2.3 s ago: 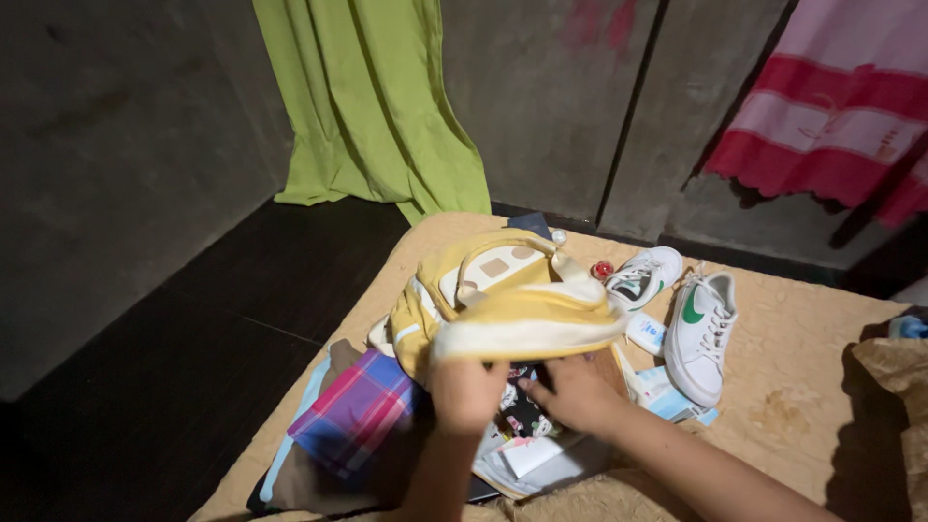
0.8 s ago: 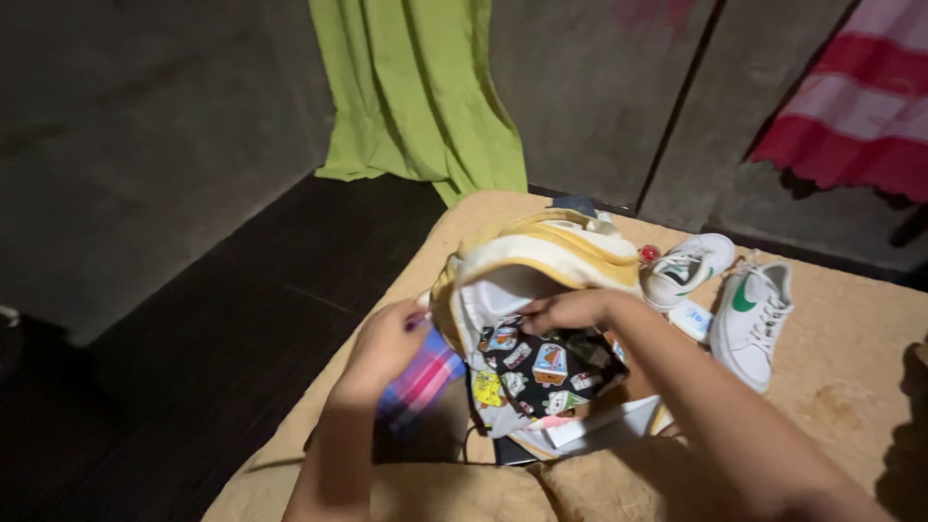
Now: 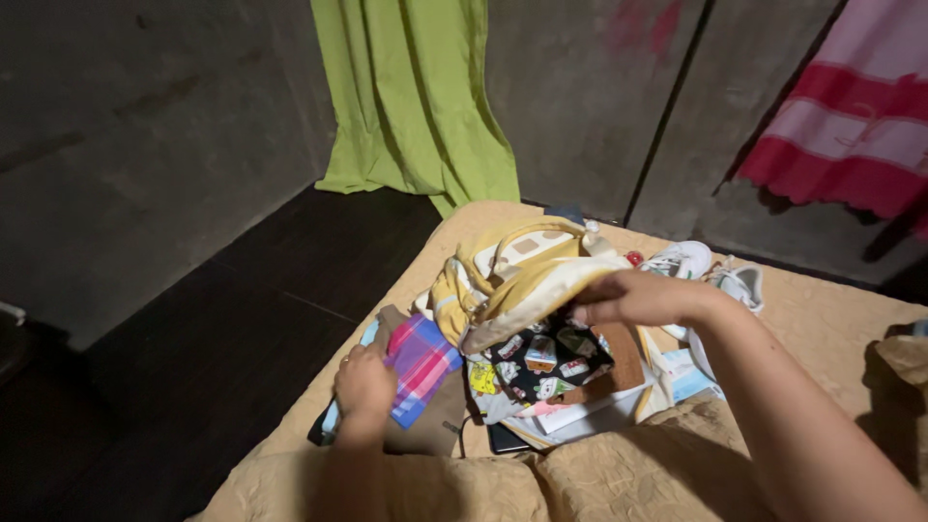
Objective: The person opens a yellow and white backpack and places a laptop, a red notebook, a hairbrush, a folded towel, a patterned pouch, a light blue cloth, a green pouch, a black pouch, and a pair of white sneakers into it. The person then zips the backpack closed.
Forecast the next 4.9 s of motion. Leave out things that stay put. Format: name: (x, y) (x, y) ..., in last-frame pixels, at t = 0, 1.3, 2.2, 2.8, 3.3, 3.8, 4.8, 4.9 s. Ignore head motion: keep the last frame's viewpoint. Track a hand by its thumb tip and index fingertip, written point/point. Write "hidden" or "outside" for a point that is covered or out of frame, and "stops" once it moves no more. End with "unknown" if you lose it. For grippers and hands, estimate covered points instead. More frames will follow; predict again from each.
yellow and white backpack: (529, 297) (519, 285) (542, 277) (548, 304) (513, 304) (513, 304) (553, 263) (547, 255)
pink and blue plaid cloth: (418, 365) (568, 317) (698, 379) hidden hidden hidden (585, 322) (585, 322)
folded brown garment: (432, 423) (432, 423) (432, 423) (432, 423) (382, 395) (487, 359) (719, 303) (655, 313)
left hand: (384, 362)/(378, 353) (532, 389)/(533, 367) (516, 286)/(522, 240) (412, 337)/(414, 327) (372, 401)/(358, 400) (531, 384)/(531, 361) (490, 226)/(498, 231) (491, 224)/(499, 226)
right hand: (580, 318)/(575, 305) (596, 307)/(598, 273) (690, 319)/(694, 324) (536, 364)/(530, 332) (512, 420)/(509, 403) (539, 320)/(511, 334) (688, 291)/(695, 279) (598, 314)/(614, 303)

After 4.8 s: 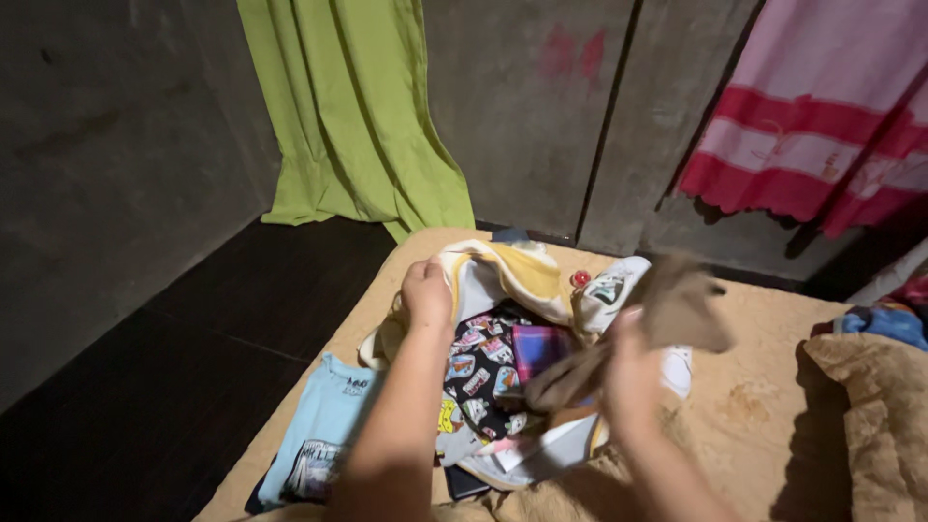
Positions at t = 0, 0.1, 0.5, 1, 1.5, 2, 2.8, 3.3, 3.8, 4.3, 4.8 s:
yellow and white backpack: (493, 297) (486, 290) (473, 276) (441, 296) (407, 370) (407, 370) (407, 370) (468, 341) (474, 323) (452, 302) (404, 307)
folded brown garment: (652, 326) (596, 340) (570, 341) (556, 355) hidden hidden hidden hidden (540, 374) stops
light blue printed T-shirt: (322, 435) (322, 435) (322, 435) (322, 435) (322, 435) (323, 449) (491, 371) (629, 326) (685, 295) (476, 363) (465, 368)
left hand: (437, 257)/(445, 261) (437, 254)/(446, 256) (467, 267)/(474, 271) (436, 282)/(440, 289) (345, 383)/(339, 376) (331, 435)/(288, 449) (534, 422)/(520, 384) (516, 434)/(507, 375) (455, 280)/(443, 277) (446, 285)/(440, 266) (427, 297)/(423, 286)
right hand: (629, 311)/(636, 298) (548, 339)/(563, 326) (501, 308)/(499, 299) (494, 347)/(505, 334) (525, 472)/(536, 461) (492, 405)/(478, 385) (534, 332)/(509, 349) (686, 282)/(628, 262) (671, 301)/(676, 277) (454, 392)/(462, 357) (415, 364)/(421, 337)

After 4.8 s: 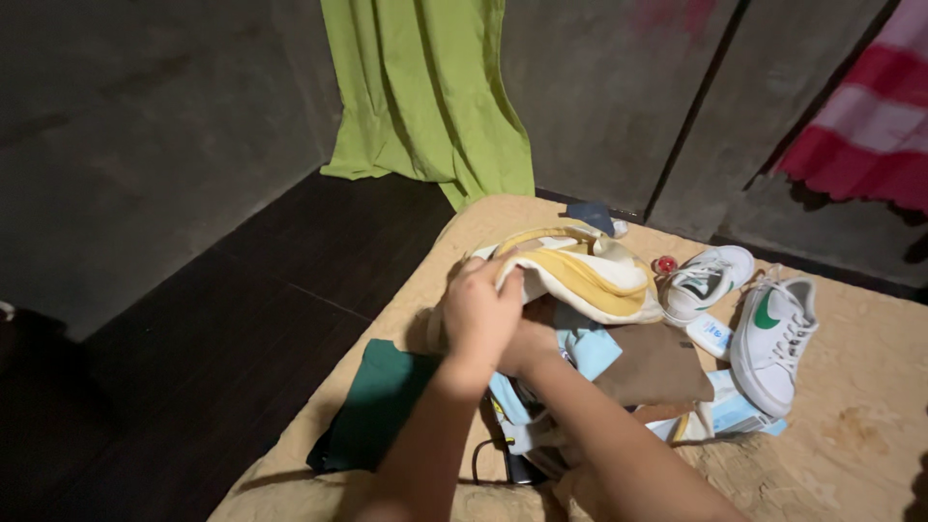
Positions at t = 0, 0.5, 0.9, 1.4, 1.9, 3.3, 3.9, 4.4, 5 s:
yellow and white backpack: (566, 290) (566, 278) (558, 290) (566, 343) (566, 343) (566, 343) (566, 343) (547, 293) (535, 288)
light blue printed T-shirt: (566, 355) (550, 354) (558, 361) (541, 370) stops
dark green shirt: (374, 406) (374, 406) (374, 406) (374, 406) (400, 431) (368, 423) (786, 309) (783, 312) (657, 338)
left hand: (517, 270)/(511, 257) (499, 243)/(492, 243) (471, 267)/(464, 272) (379, 396)/(361, 398) (373, 413)/(346, 409) (320, 335)/(387, 334) (701, 426)/(681, 362) (618, 220)/(606, 212) (631, 230)/(627, 224)
right hand: (486, 337)/(493, 310) (488, 339)/(496, 319) (496, 410)/(491, 353) (596, 436)/(602, 434) (601, 413)/(599, 402) (457, 413)/(404, 373) (774, 306)/(754, 298) (719, 334)/(749, 299) (548, 291)/(565, 270)

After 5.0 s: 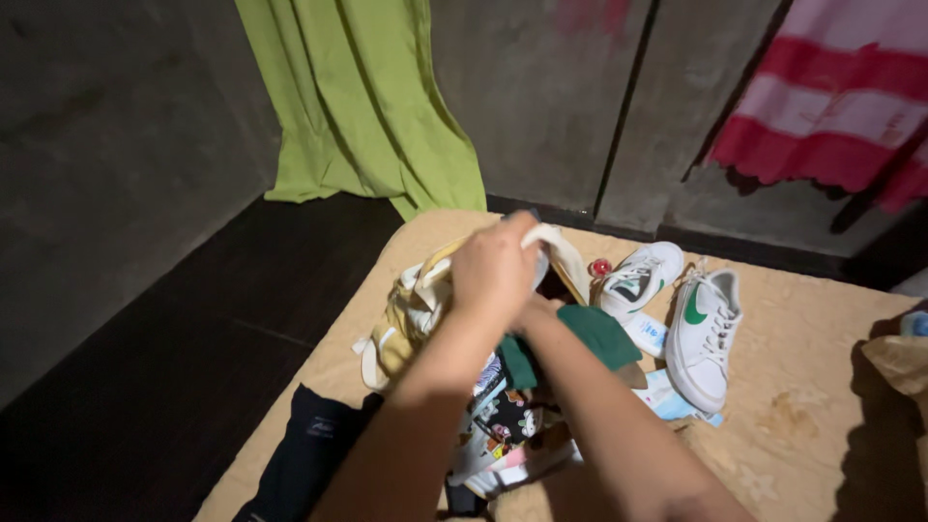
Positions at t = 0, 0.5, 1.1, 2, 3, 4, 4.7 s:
yellow and white backpack: (435, 312) (464, 332) (464, 332) (452, 331) (481, 293) (499, 320) (489, 303)
dark green shirt: (580, 341) (538, 363) (569, 346) stops
black embroidered shirt: (307, 457) (307, 457) (313, 460) (694, 328) (483, 381) (515, 358) (515, 358)
left hand: (532, 241)/(528, 235) (342, 332)/(336, 316) (302, 449)/(308, 450) (501, 426)/(475, 367) (431, 306)/(427, 295) (513, 381)/(514, 379) (514, 297)/(505, 262)
right hand: (476, 303)/(494, 279) (524, 386)/(539, 358) (539, 407)/(574, 411) (642, 349)/(659, 310) (427, 385)/(441, 342) (586, 408)/(574, 392) (687, 359)/(699, 385)

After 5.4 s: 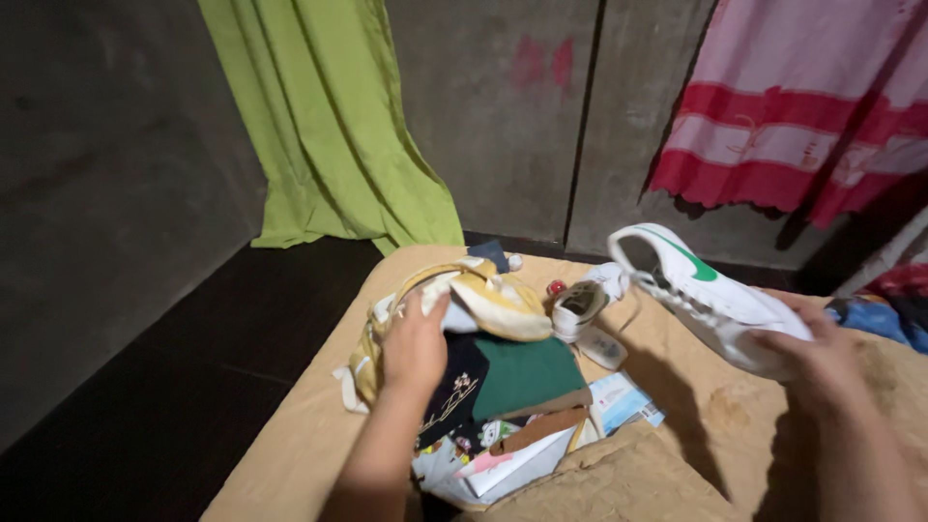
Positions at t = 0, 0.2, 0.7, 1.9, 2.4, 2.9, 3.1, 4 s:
yellow and white backpack: (457, 326) (461, 327) (406, 343) (416, 330) (420, 340) (449, 334) (442, 329) (439, 343)
white sneaker with green swoosh: (708, 300) (700, 331) (479, 435) (529, 334) (528, 340) (546, 327) (532, 324) (539, 330)
left hand: (433, 329)/(446, 294) (443, 325)/(435, 289) (485, 349)/(473, 348) (479, 309)/(498, 284) (467, 281)/(473, 258) (461, 311)/(455, 294) (456, 290)/(453, 278) (458, 328)/(459, 318)
right hand: (760, 336)/(770, 300) (763, 318)/(763, 291) (495, 333)/(505, 327) (536, 364)/(546, 321) (528, 376)/(551, 323) (560, 348)/(569, 318) (565, 353)/(577, 332) (557, 345)/(558, 329)

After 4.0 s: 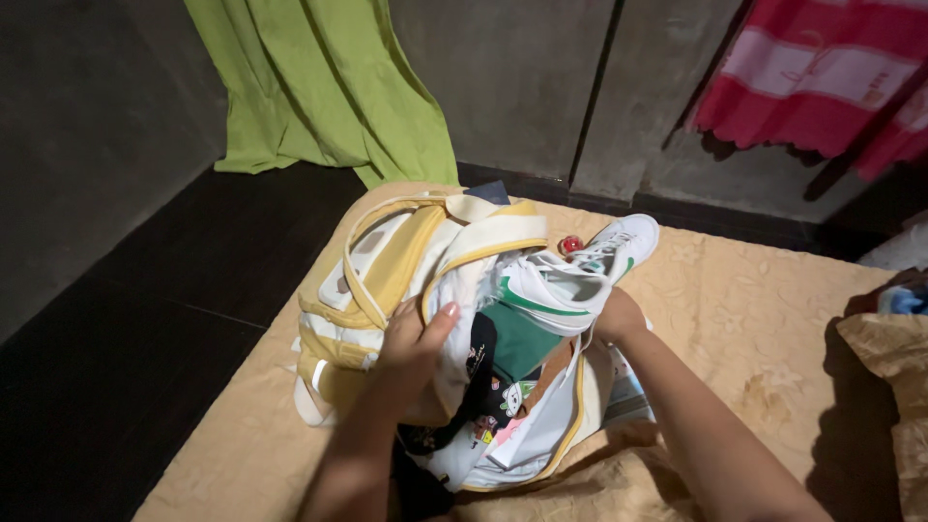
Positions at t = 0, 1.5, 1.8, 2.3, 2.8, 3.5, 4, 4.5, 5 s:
yellow and white backpack: (428, 312) (412, 337) (407, 344) (395, 340) (364, 432) (371, 494) outside (341, 461) (329, 480)
white sneaker with green swoosh: (548, 294) (564, 413) outside stops
left hand: (451, 309)/(453, 291) (521, 434)/(529, 389) (499, 462)/(500, 398) (407, 377)/(394, 339) (265, 422)/(257, 392) (335, 435)/(331, 418) outside outside outside
right hand: (568, 314)/(571, 293) (539, 349)/(551, 312) (574, 435)/(546, 406) (524, 410)/(539, 408) outside (493, 468)/(485, 443) (520, 489)/(519, 475) (477, 512)/(443, 464) outside

